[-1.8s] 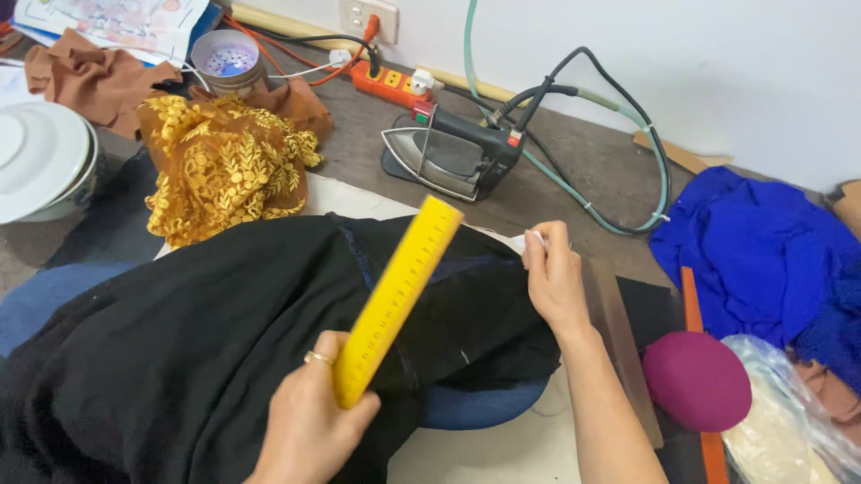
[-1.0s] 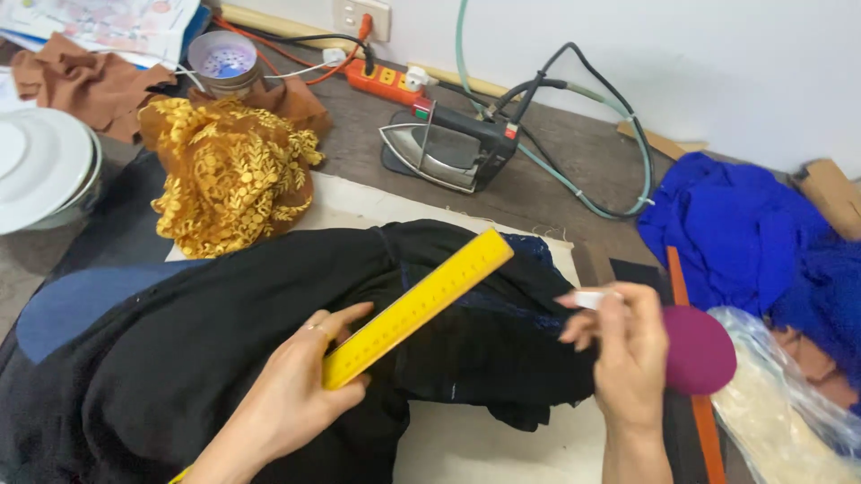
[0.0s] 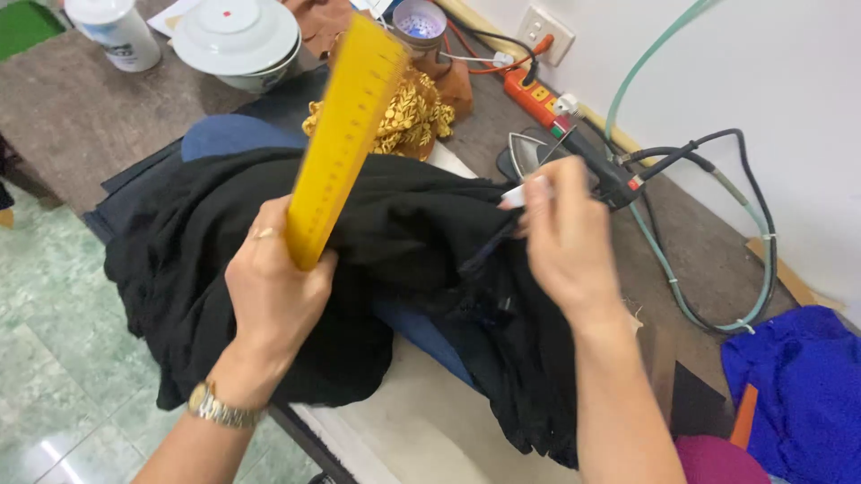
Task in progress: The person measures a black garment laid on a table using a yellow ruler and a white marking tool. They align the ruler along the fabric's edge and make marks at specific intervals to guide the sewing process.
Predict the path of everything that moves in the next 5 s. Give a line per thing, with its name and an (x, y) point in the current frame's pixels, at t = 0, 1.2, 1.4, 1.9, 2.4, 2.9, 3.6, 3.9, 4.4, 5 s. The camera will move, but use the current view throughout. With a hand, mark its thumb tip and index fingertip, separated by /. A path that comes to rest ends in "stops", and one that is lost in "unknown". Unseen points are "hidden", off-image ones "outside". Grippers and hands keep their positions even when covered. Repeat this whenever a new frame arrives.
yellow ruler: (312, 229) (401, 268) (398, 267) (375, 273) (329, 374) (326, 373) (330, 372) (329, 372) (340, 388) (362, 400)
white tailor's chalk: (519, 194) (506, 273) (484, 261) (481, 265) (484, 275) (467, 321) (498, 308) (503, 301) (503, 301) (497, 310)
black garment with blue seams: (343, 269) (353, 258) stops
left hand: (317, 254)/(302, 205) (439, 283)/(413, 277) (437, 284)/(436, 262) (410, 288)/(401, 278) (334, 397)/(324, 333) (332, 393)/(322, 331) (334, 391)/(326, 331) (336, 391)/(328, 329) (344, 406)/(337, 346) (365, 414)/(359, 363)
right hand: (533, 180)/(533, 192) (520, 264)/(514, 271) (494, 248)/(488, 259) (492, 253)/(491, 266) (500, 265)/(498, 273) (473, 319)/(465, 316) (513, 302)/(507, 305) (515, 296)/(511, 297) (506, 303)/(502, 297) (500, 312)/(495, 307)

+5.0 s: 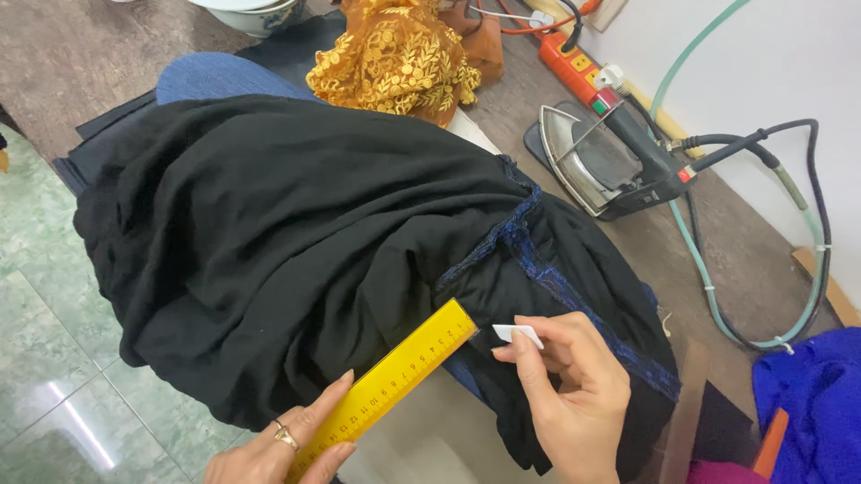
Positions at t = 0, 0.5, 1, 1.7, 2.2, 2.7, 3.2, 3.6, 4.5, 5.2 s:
yellow ruler: (343, 421) (350, 417) (351, 418) (350, 419) (350, 411) (348, 409) (129, 339) (431, 268) (557, 422) (539, 430)
white tailor's chalk: (515, 335) (508, 334) (505, 334) (503, 334) (499, 328) (503, 336) outside (556, 452) outside outside
left hand: (346, 436)/(342, 377) (351, 431)/(348, 375) (350, 430)/(347, 375) (352, 427)/(348, 376) (349, 424)/(347, 369) (346, 423)/(346, 368) (119, 302)/(167, 304) (448, 341)/(449, 322) (452, 282)/(482, 283) (438, 309)/(473, 285)
right hand: (519, 337)/(513, 329) (510, 336)/(507, 329) (506, 337)/(504, 329) (503, 336)/(502, 328) (498, 326)/(496, 320) (498, 334)/(492, 329) outside (570, 456)/(569, 453) outside outside

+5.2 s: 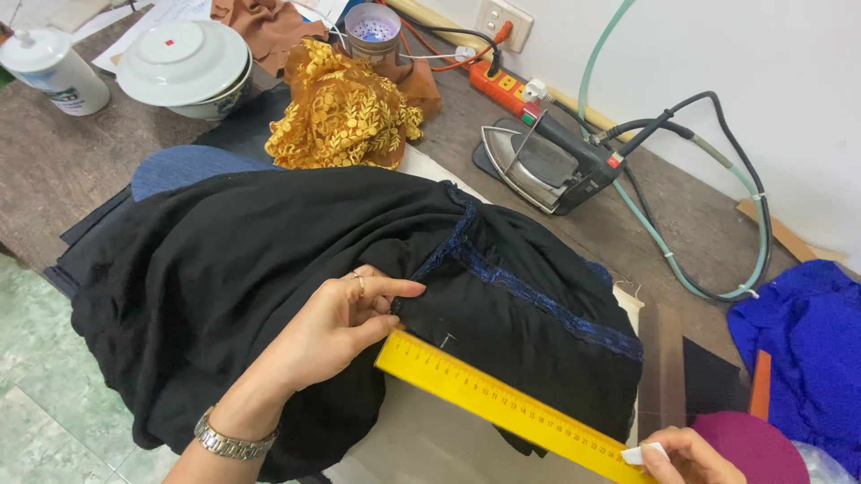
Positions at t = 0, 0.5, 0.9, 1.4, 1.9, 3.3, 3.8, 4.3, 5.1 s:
white tailor's chalk: (639, 454) (643, 447) (637, 448) (634, 451) (627, 462) (636, 430) (642, 442) (648, 453) (634, 459)
left hand: (398, 319)/(425, 292) (387, 317)/(424, 294) (404, 323)/(423, 301) (407, 323)/(422, 301) (400, 321)/(415, 302) (403, 329)/(403, 307) (394, 337)/(385, 331) (406, 331)/(382, 329) (402, 339)/(389, 299)
right hand: (646, 448)/(643, 452) (650, 441)/(646, 444) (642, 441)/(638, 446) (645, 445)/(640, 450) (635, 457)/(636, 462) (641, 421)/(639, 428) unknown

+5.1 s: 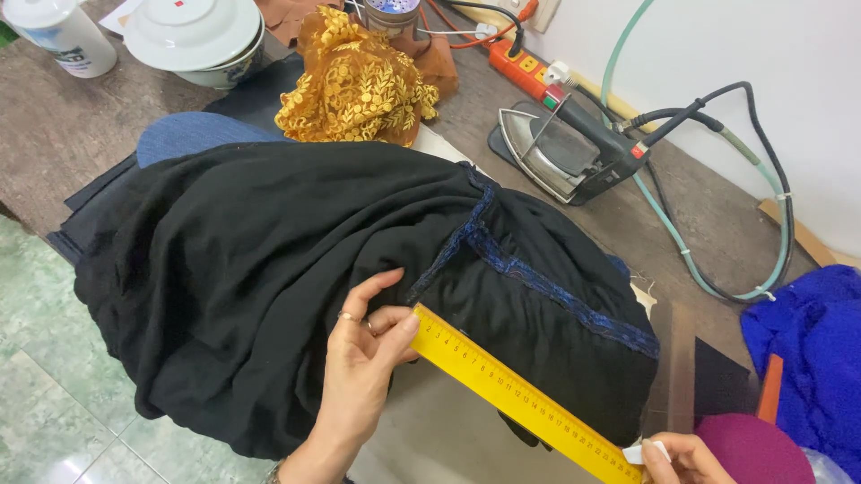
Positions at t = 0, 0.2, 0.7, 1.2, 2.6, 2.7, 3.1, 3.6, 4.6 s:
yellow ruler: (527, 406) (527, 407) (529, 405) (526, 406) (520, 409) (517, 409) (515, 412) (514, 413) (502, 413)
white tailor's chalk: (639, 453) (639, 454) (642, 457) (641, 459) (509, 351) (494, 325) (503, 324) (492, 328) (439, 316)
left hand: (413, 320)/(401, 279) (424, 320)/(418, 290) (405, 292)/(408, 295) (433, 322)/(412, 303) (423, 324)/(403, 304) stops
right hand: (649, 446)/(645, 451) (648, 446)/(644, 450) (653, 446)/(649, 452) (650, 449)/(644, 455) (522, 350)/(500, 340) (501, 323)/(486, 322) (508, 324)/(495, 325) (497, 325)/(482, 327) (441, 316)/(436, 320)

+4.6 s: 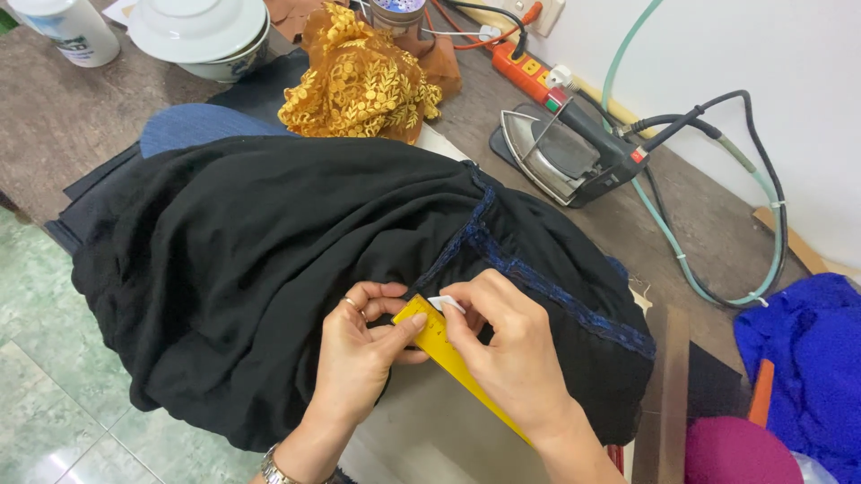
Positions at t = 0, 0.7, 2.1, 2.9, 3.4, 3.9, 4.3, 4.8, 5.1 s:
yellow ruler: (503, 402) (501, 401) (504, 405) (514, 407) (558, 352) (547, 326) (555, 330) (550, 389) (547, 429)
white tailor's chalk: (445, 304) (441, 302) (455, 317) (553, 464) (604, 414) (595, 380) (605, 388) (611, 452) (603, 478)
left hand: (422, 315)/(405, 296) (423, 314)/(405, 296) (422, 317)/(403, 297) (412, 322)/(395, 301) (391, 282)/(385, 281) (419, 268)/(411, 268) (421, 282)/(436, 285) (419, 319)/(425, 306) (435, 338)/(446, 310)
right hand: (447, 304)/(442, 308) (438, 302)/(434, 308) (451, 316)/(447, 320) (558, 452)/(554, 457) (614, 413)/(609, 419) (603, 380)/(597, 378) (614, 386)/(609, 388) (621, 446)/(619, 452) (605, 472)/(606, 474)

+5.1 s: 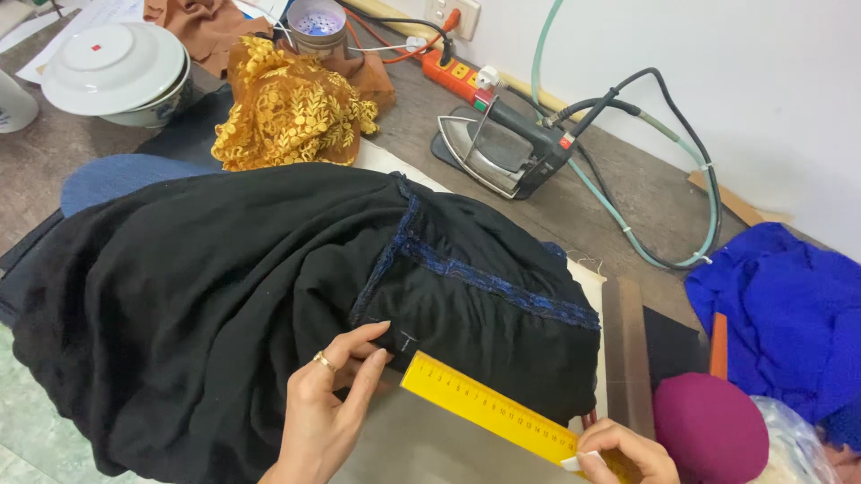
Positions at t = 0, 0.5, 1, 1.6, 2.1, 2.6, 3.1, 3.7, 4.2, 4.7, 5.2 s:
yellow ruler: (518, 423) (511, 430) (511, 418) (507, 416) (501, 419) (500, 417) (504, 416) (508, 422) (504, 421) stops
white tailor's chalk: (574, 463) (571, 467) (567, 457) (552, 458) (542, 465) (552, 467) (560, 468) (557, 435) (493, 392) (473, 379) (425, 350)
left hand: (382, 357)/(389, 328) (386, 352)/(394, 321) (385, 351)/(392, 322) (411, 364)/(403, 320) (405, 360)/(400, 321) (404, 361)/(398, 322) stops
right hand: (576, 456)/(577, 458) (572, 458)/(575, 465) (572, 447)/(575, 455) (555, 447)/(557, 456) (542, 459)/(544, 464) (552, 459)/(556, 471) (559, 458)/(561, 467) (566, 431)/(566, 439) (500, 397)/(495, 390) (478, 386)/(474, 377) (425, 351)/(420, 350)

